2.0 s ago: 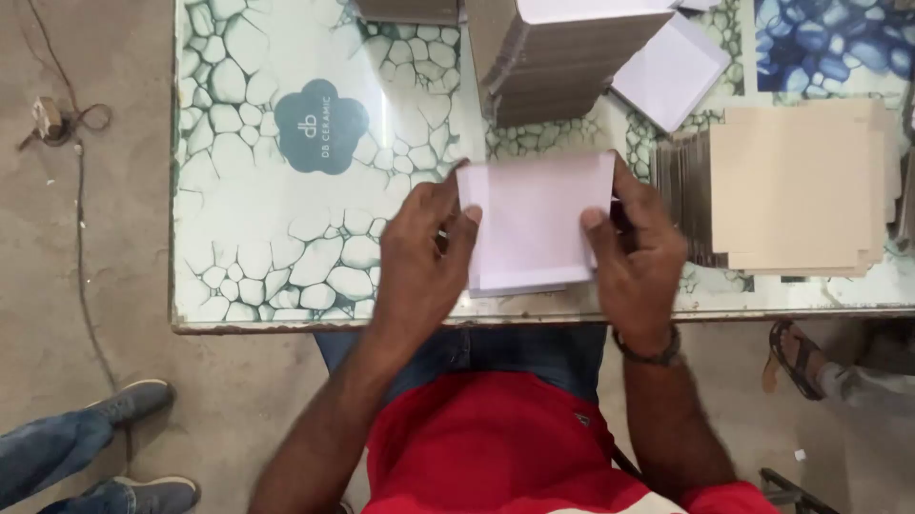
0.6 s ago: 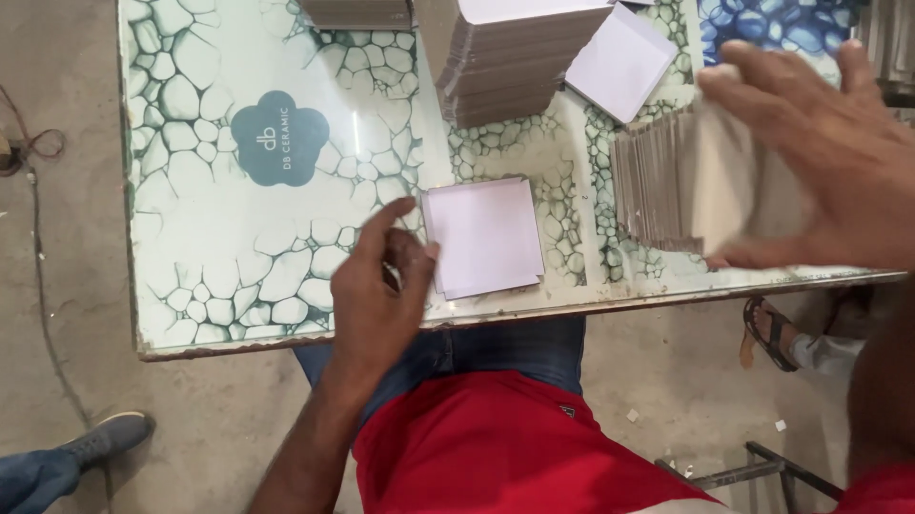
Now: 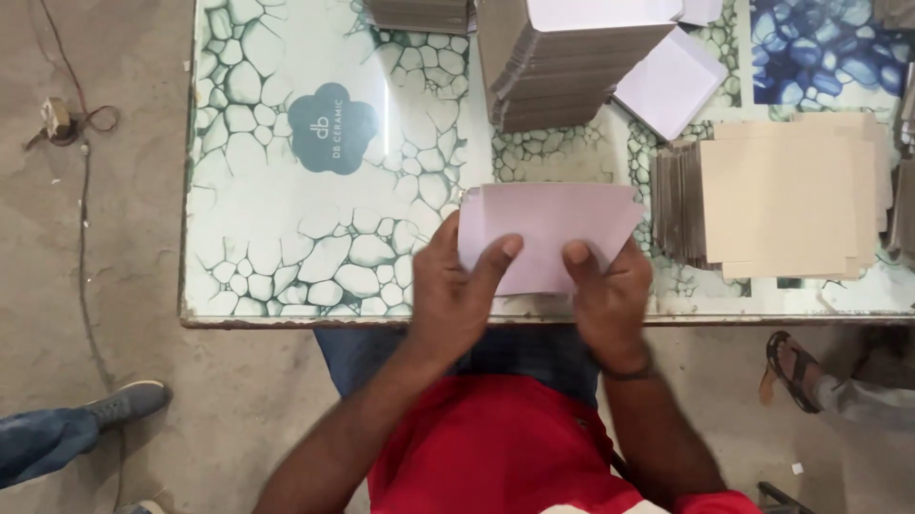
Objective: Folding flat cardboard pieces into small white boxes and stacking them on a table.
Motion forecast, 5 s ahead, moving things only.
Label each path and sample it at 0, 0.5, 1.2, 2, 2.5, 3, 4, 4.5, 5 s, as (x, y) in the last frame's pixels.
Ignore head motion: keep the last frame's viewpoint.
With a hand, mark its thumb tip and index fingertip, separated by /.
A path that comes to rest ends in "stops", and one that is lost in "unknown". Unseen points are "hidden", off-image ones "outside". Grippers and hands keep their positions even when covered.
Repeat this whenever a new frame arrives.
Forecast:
white and tan cardboard box blank: (546, 238) (525, 251) (555, 250) (522, 226) (515, 246) stops
white and tan cardboard box blank: (779, 200) (779, 200) (779, 200) (779, 200) (779, 200) (761, 203) (551, 254) (533, 249) (557, 249)
left hand: (530, 252)/(528, 230) (489, 241)/(504, 230) (510, 243)/(510, 199) (481, 219)/(445, 150) (475, 235)/(447, 192) (478, 248)/(468, 209) (484, 256)/(464, 179) (475, 245)/(495, 222) (522, 244)/(527, 214)
right hand: (578, 248)/(568, 225) (563, 246)/(551, 219) (575, 243)/(604, 190) (573, 217)/(590, 182) (597, 261)/(622, 224) (732, 289)/(695, 142) (648, 288)/(619, 210) (594, 247)/(600, 213) (578, 239)/(594, 196)

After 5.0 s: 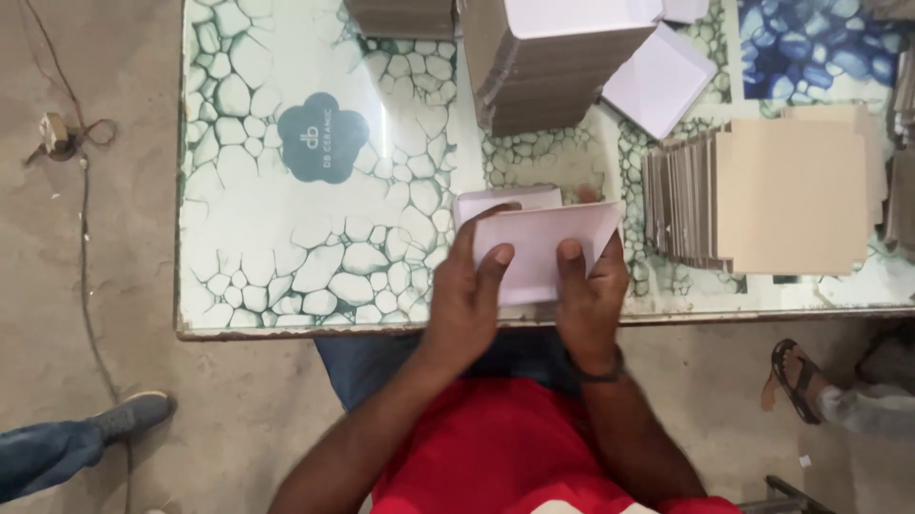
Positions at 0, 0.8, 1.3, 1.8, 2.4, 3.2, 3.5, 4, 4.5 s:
white and tan cardboard box blank: (543, 253) (508, 226) (507, 217) stops
white and tan cardboard box blank: (791, 196) (791, 196) (791, 196) (791, 196) (841, 204) (533, 270) (534, 261) (529, 303) (538, 267)
left hand: (512, 247)/(517, 217) (467, 221)/(445, 171) (468, 246)/(437, 189) (454, 239)/(440, 198) (457, 248)/(445, 211) (495, 271)/(512, 255) (461, 265)/(505, 225) (501, 286)/(522, 261) (472, 274)/(504, 228)
right hand: (569, 241)/(586, 197) (560, 220)/(576, 177) (623, 235)/(647, 198) unknown

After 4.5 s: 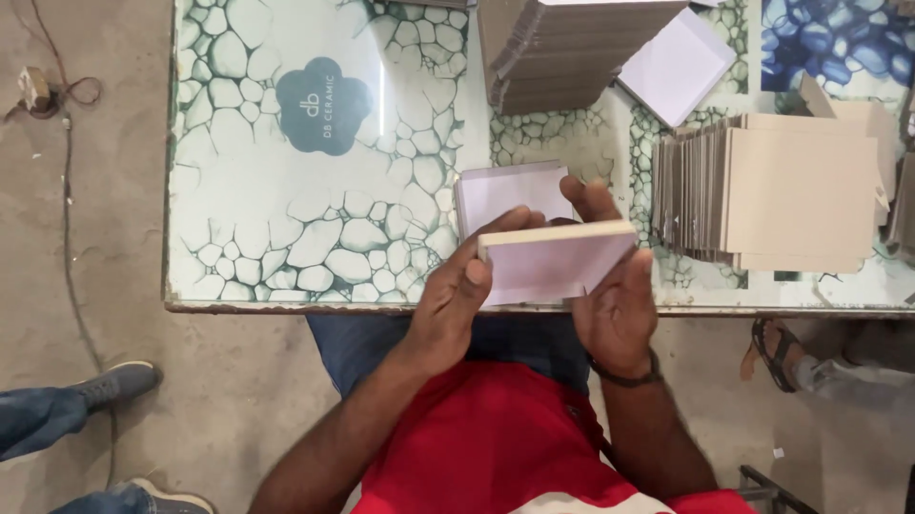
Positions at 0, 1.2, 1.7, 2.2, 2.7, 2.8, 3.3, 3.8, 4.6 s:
stack of folded white cardboard pieces: hidden (525, 238) (527, 229) (507, 216) (507, 216) (507, 216) (507, 216) (507, 216) hidden
white and tan cardboard box blank: (552, 263) (525, 232) (526, 242) (510, 209) stops
white and tan cardboard box blank: (801, 194) (801, 194) (801, 194) (801, 194) (797, 185) (813, 180) (821, 184) (568, 249) (529, 218)
left hand: (479, 266)/(512, 217) (494, 223)/(462, 161) (505, 230)/(494, 182) (480, 199)/(462, 142) (483, 223)/(465, 169) (486, 224)/(467, 168) (540, 267)/(522, 191) (525, 265)/(532, 234) (476, 220)/(497, 201)
right hand: (638, 247)/(600, 188) (539, 216)/(581, 179) (537, 232)/(568, 182) (616, 241)/(663, 179) (763, 283)/(764, 109) (768, 288)/(789, 100) (779, 309)/(791, 109) (583, 276)/(565, 227) (622, 222)/(579, 204)

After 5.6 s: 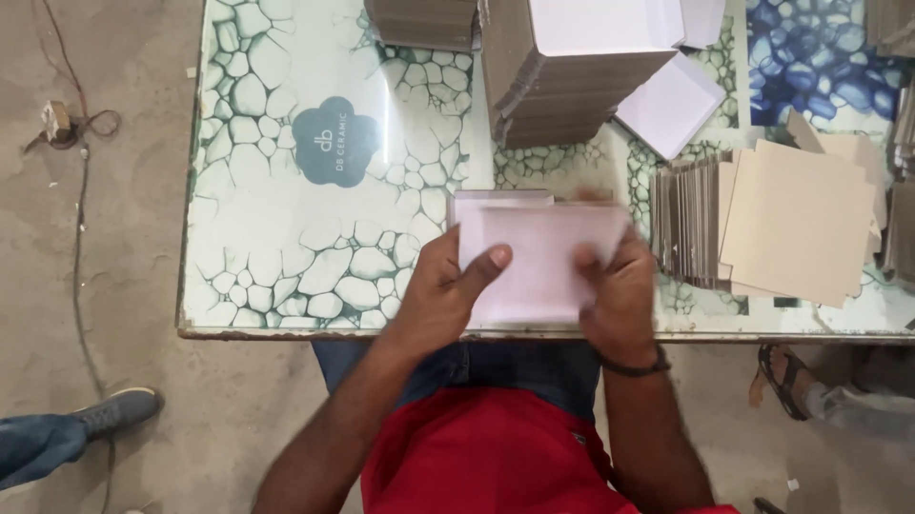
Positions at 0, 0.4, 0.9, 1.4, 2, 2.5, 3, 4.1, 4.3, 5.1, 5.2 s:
white and tan cardboard box blank: (540, 264) (538, 259) (508, 236) (501, 239) (501, 239) (501, 239) (501, 239) (501, 239) (501, 239) hidden hidden
white and tan cardboard box blank: (798, 223) (798, 223) (798, 223) (798, 223) (774, 215) (693, 347) (532, 246) (545, 250) (537, 260) (503, 231) (501, 232)
left hand: (519, 259)/(529, 242) (462, 253)/(499, 201) (465, 231)/(457, 185) (458, 241)/(433, 195) (461, 243)/(450, 206) (573, 342)/(579, 284) (487, 237)/(493, 197) (499, 261)/(496, 209) (465, 269)/(487, 212) (456, 217)/(439, 173) (456, 217)/(439, 172)
right hand: (571, 246)/(577, 205) (614, 263)/(567, 232) (561, 231)/(571, 197) (586, 248)/(605, 213) (745, 303)/(758, 141) (723, 429)/(685, 247) (568, 250)/(563, 201) (580, 251)/(578, 198) (597, 258)/(578, 213) (546, 237)/(563, 190) (543, 236)/(557, 192)

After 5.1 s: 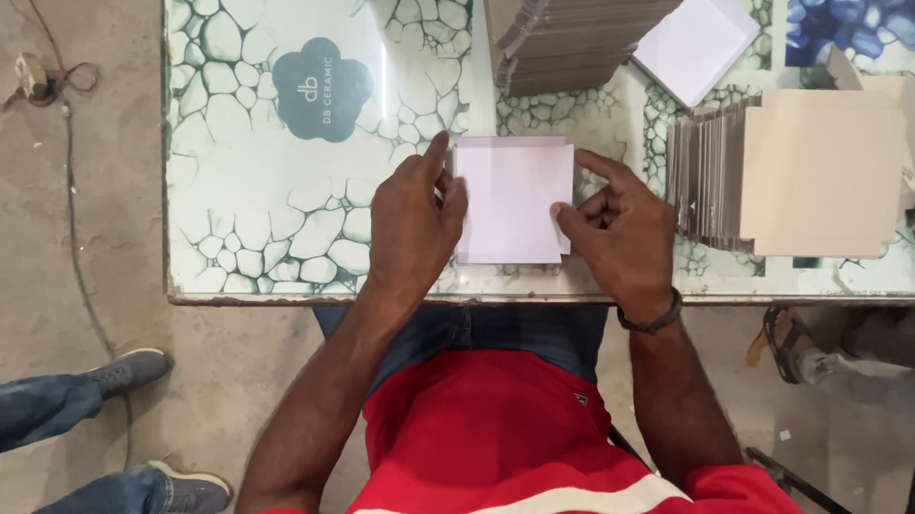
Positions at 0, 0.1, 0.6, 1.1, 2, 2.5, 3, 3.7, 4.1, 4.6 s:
white and tan cardboard box blank: (822, 173) (822, 173) (819, 177) (840, 200) (538, 203) (564, 203) (588, 198) (535, 188) (511, 198) (513, 188)
left hand: (461, 184)/(442, 135) (460, 185)/(442, 134) (463, 195)/(455, 163) (510, 239)/(495, 179) (468, 188)/(495, 138) (453, 191)/(497, 156) (514, 221)/(512, 144) (487, 186)/(477, 144) (470, 185)/(448, 130) (462, 185)/(441, 145)
right hand: (558, 207)/(578, 154) (554, 205)/(572, 156) (773, 267)/(807, 97) (780, 310)/(811, 98) (624, 192)/(587, 139) (627, 186)/(628, 162) (614, 207)/(631, 135) (592, 176)/(618, 132) (558, 195)/(574, 154) (793, 241)/(893, 93)

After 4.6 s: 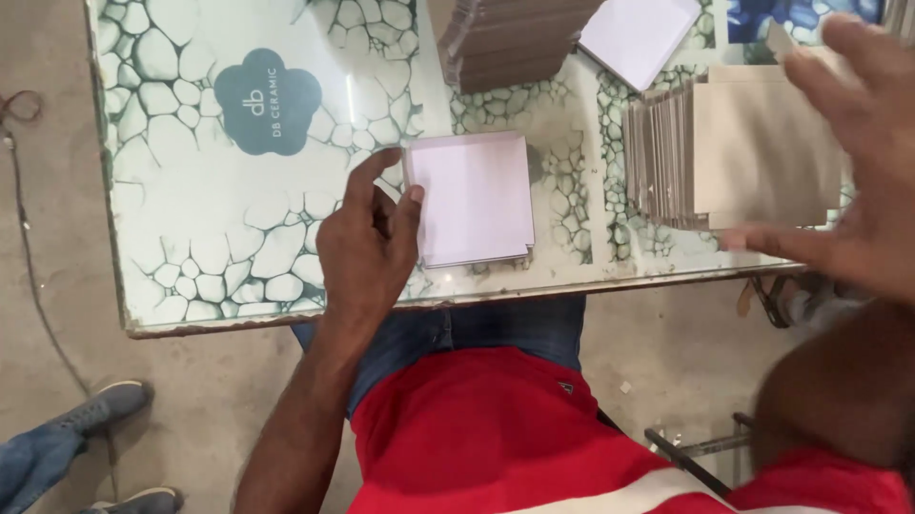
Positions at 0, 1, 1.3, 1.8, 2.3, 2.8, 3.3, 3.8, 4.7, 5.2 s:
white and tan cardboard box blank: (768, 147) (518, 218) (488, 205) (488, 210) (491, 191) (510, 210) (494, 188) (465, 198) stops
white and tan cardboard box blank: hidden (747, 158) (747, 158) (747, 158) (747, 158) (747, 158) (747, 158) (747, 158) (759, 154) (660, 311)
left hand: (416, 193)/(390, 154) (466, 223)/(483, 193) (397, 218)/(428, 148) (419, 204)/(449, 196) (424, 206)/(455, 178) (457, 207)/(451, 159) (453, 188)/(449, 161) (419, 193)/(388, 140) (416, 198)/(393, 153) (567, 309)/(575, 244)
right hand: (739, 220)/(813, 70) (579, 238)/(524, 199) (549, 206)/(552, 137) (566, 206)/(518, 160) (561, 187)/(559, 153) (533, 204)/(549, 148) (544, 182)/(554, 133) (511, 194)/(524, 144) (741, 249)/(744, 71) (690, 374)/(625, 227)

